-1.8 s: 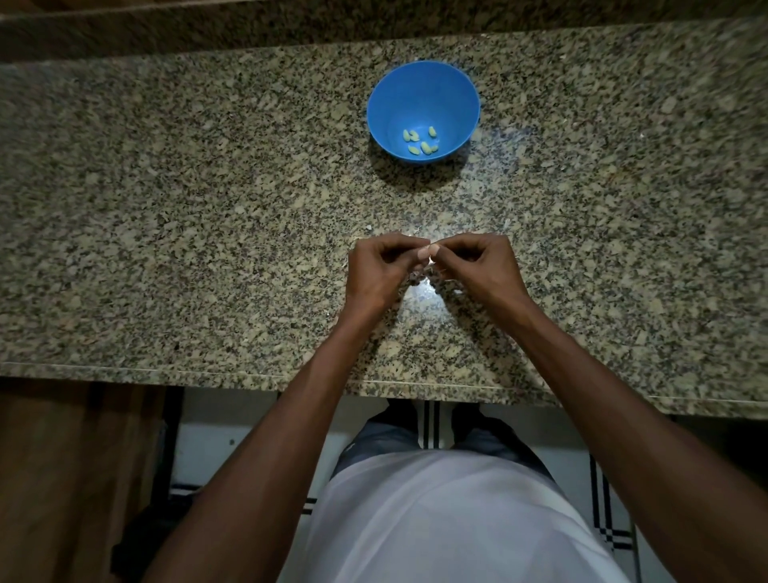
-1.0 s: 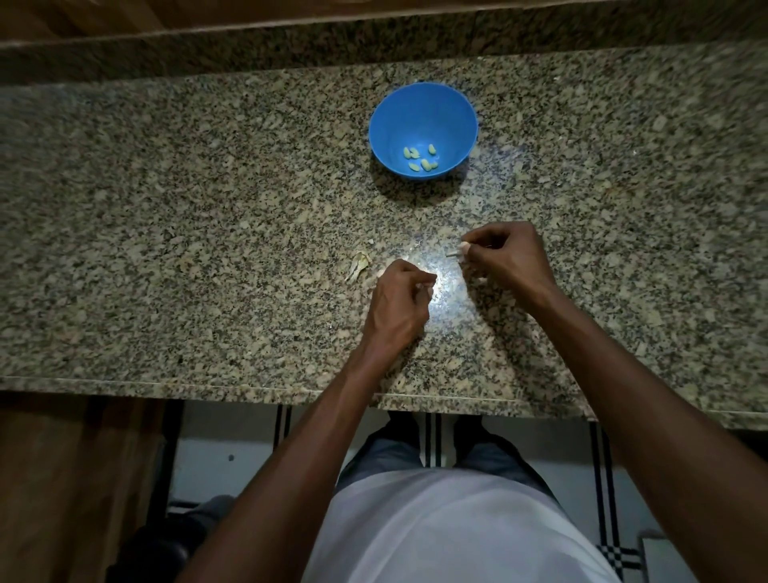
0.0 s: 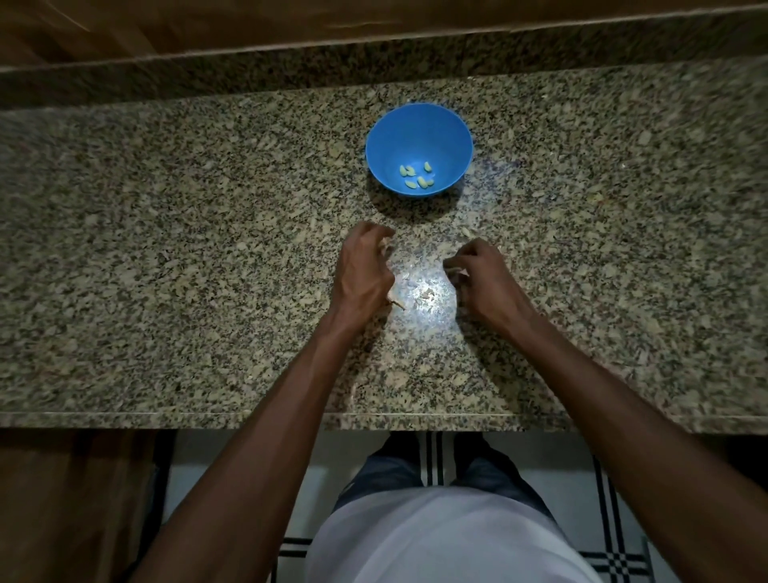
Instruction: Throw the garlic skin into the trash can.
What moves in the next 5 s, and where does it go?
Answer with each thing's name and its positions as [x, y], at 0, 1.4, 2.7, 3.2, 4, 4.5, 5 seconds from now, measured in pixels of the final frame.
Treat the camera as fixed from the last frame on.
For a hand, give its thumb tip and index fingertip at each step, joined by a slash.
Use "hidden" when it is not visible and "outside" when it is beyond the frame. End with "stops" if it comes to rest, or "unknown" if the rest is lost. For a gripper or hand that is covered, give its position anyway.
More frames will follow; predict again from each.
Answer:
bunch of garlic skin scraps: [422, 297] [454, 304] [438, 320] [435, 316] [430, 320] [424, 312] [258, 400]
left hand: [377, 256]/[387, 232] [416, 322]/[430, 284] [430, 340]/[413, 299] [434, 333]/[415, 300] [427, 323]/[426, 327] [416, 317]/[411, 316] [251, 418]/[254, 411]
right hand: [463, 279]/[449, 270] [466, 273]/[463, 271] [439, 336]/[438, 317] [443, 324]/[437, 307] [437, 324]/[436, 328] [433, 310]/[430, 309] [256, 405]/[254, 410]

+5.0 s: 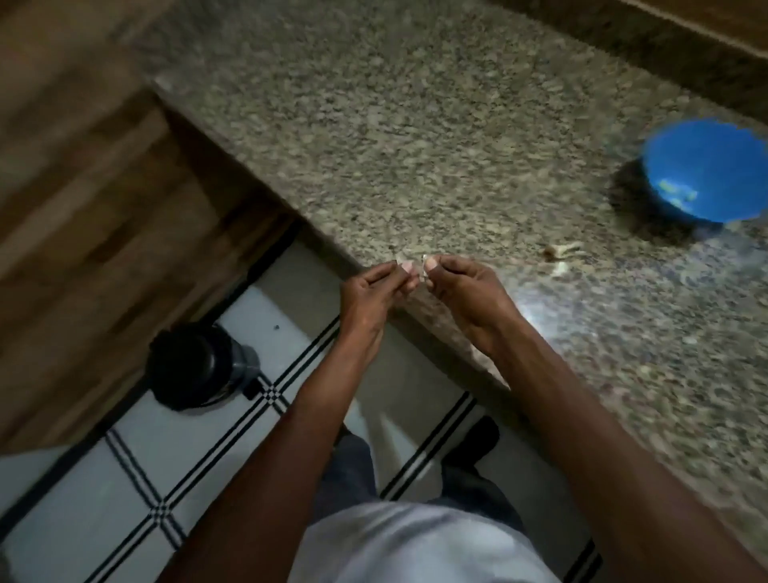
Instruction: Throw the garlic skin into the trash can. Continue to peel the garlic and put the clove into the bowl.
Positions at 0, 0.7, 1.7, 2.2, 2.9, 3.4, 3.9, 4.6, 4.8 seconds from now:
bunch of garlic skin scraps: [418, 266] [38, 343] [96, 379] [172, 373] hidden hidden hidden hidden hidden
left hand: [411, 272]/[410, 271] [40, 364]/[47, 363] [99, 393]/[108, 395] [162, 377]/[166, 381] [159, 375]/[171, 371] [142, 350]/[156, 346] [190, 247]/[205, 246] [533, 236]/[542, 225] [530, 230]/[545, 222]
right hand: [425, 265]/[417, 268] [49, 326]/[39, 326] [93, 370]/[89, 368] [177, 363]/[185, 362] [169, 371]/[166, 372] [157, 337]/[165, 333] [228, 252]/[240, 240] [626, 294]/[621, 288] [679, 290]/[680, 282]

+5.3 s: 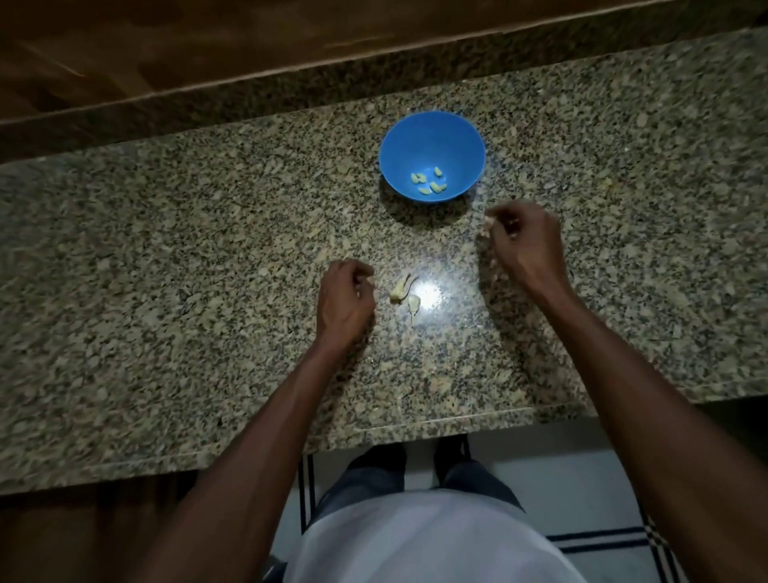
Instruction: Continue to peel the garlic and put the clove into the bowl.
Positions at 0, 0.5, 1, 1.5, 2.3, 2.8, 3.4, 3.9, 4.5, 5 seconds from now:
small peeled garlic clove: [490, 224] [424, 179] stops
garlic clove with papery skin: [414, 305] [414, 305] [421, 301] [429, 309] [437, 301] [462, 303] [448, 310] [454, 309] stops
garlic bulb remnant with stalk: [400, 291] [401, 289] [405, 245] stops
long strip of garlic skin: hidden hidden hidden [429, 323] [413, 312] [408, 314] [410, 314] [403, 317] stops
left hand: [365, 281]/[371, 274] [395, 280]/[388, 284] [422, 298]/[418, 296] [423, 311]/[419, 307] [415, 313]/[412, 306] [414, 311]/[413, 309] [401, 311]/[409, 305] [381, 294]/[386, 285] [366, 296]/[376, 286] [370, 297]/[379, 288]
right hand: [494, 221]/[488, 214] [466, 178]/[461, 171] [452, 291]/[444, 286] [433, 307]/[431, 304] [444, 299]/[433, 294] [466, 298]/[462, 301] [454, 303]/[451, 307] [464, 301]/[455, 304] [460, 307]/[453, 302] [468, 297]/[460, 305]

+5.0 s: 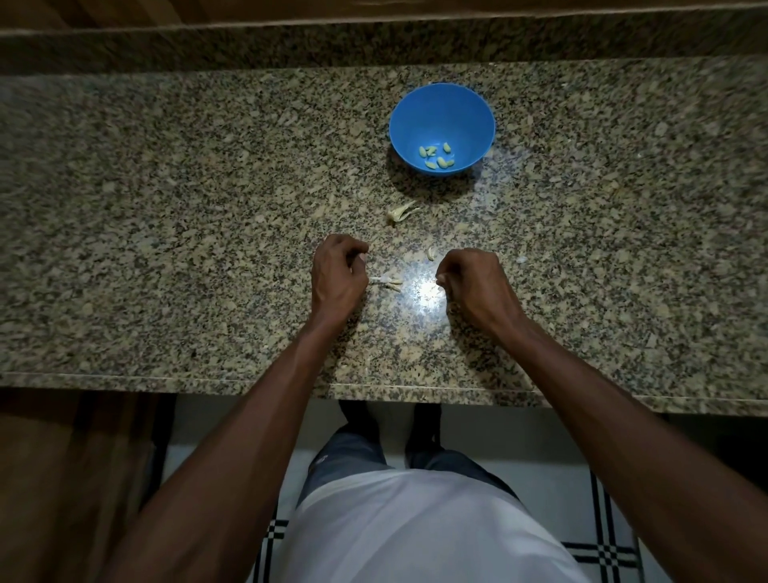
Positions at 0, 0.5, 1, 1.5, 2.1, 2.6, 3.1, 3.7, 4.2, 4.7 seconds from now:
garlic clove with papery skin: [439, 280] [439, 277] [440, 274] [440, 271] [435, 265] [430, 269] [430, 270] [429, 271] [436, 264] [439, 265]
left hand: [358, 258]/[368, 251] [357, 257]/[366, 250] [362, 250]/[365, 235] [430, 276]/[432, 264] [430, 266]/[431, 266] [425, 271]/[425, 275] [423, 268]/[426, 268] [431, 266]/[428, 272] [423, 268]/[424, 265] [431, 264]/[434, 264]
right hand: [453, 274]/[444, 279] [448, 279]/[446, 281] [451, 274]/[452, 280] [442, 271]/[440, 276] [437, 263]/[441, 263] [432, 273]/[428, 272] [431, 271]/[427, 272] [432, 267]/[429, 265] [444, 263]/[441, 262] [442, 268]/[435, 272]

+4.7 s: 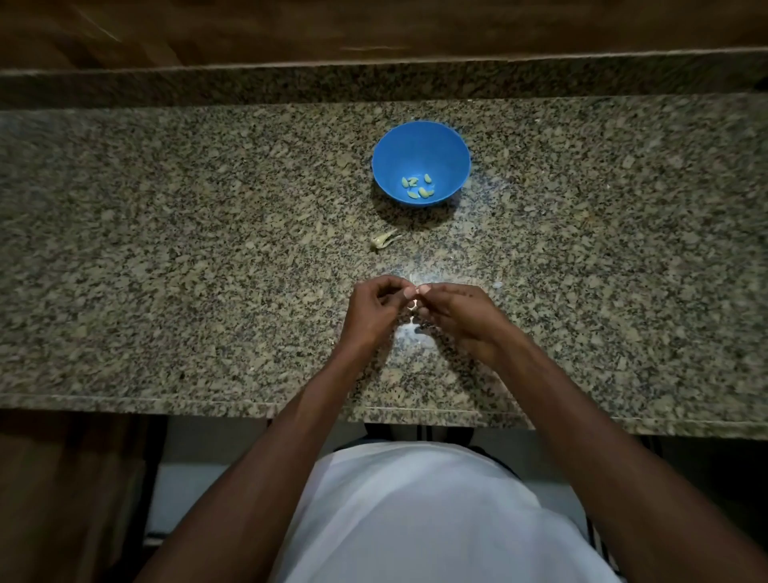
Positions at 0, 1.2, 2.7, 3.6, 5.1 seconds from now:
garlic clove with papery skin: [416, 291] [415, 297] [412, 311] [472, 270] [411, 303]
left hand: [409, 291]/[412, 290] [413, 303]/[409, 291] [410, 307]/[406, 308] [402, 278]/[406, 271] [402, 304]/[404, 301]
right hand: [419, 294]/[413, 297] [420, 304]/[417, 295] [410, 311]/[414, 309] [477, 269]/[473, 260] [411, 306]/[410, 317]

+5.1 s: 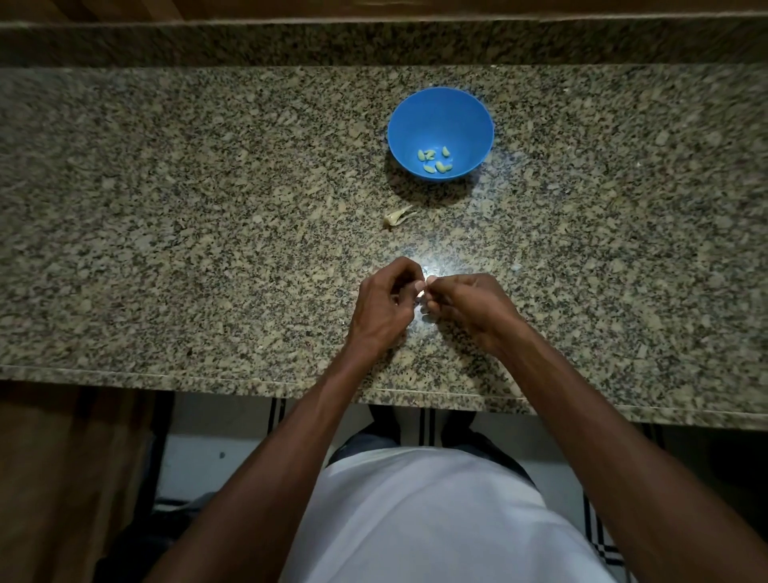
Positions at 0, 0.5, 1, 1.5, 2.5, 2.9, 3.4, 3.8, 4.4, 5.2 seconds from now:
garlic clove with papery skin: [426, 284] [432, 284] [427, 287] [430, 281] [437, 270] [432, 273] [424, 276] [428, 273] [424, 278] [431, 276]
left hand: [417, 285]/[419, 281] [413, 294]/[416, 282] [423, 286]/[415, 271] [386, 255]/[381, 237] [412, 270]/[413, 260] [434, 272]/[429, 268] [416, 285]/[423, 282] [419, 273]/[422, 269] [418, 276]/[419, 269] [425, 279]/[424, 273]
right hand: [426, 287]/[425, 299] [440, 283]/[437, 285] [430, 291]/[429, 288] [443, 282]/[438, 286] [443, 271]/[440, 266] [434, 269]/[437, 269] [437, 273]/[432, 273] [433, 278]/[431, 280] [427, 276]/[430, 283] [437, 273]/[438, 276]

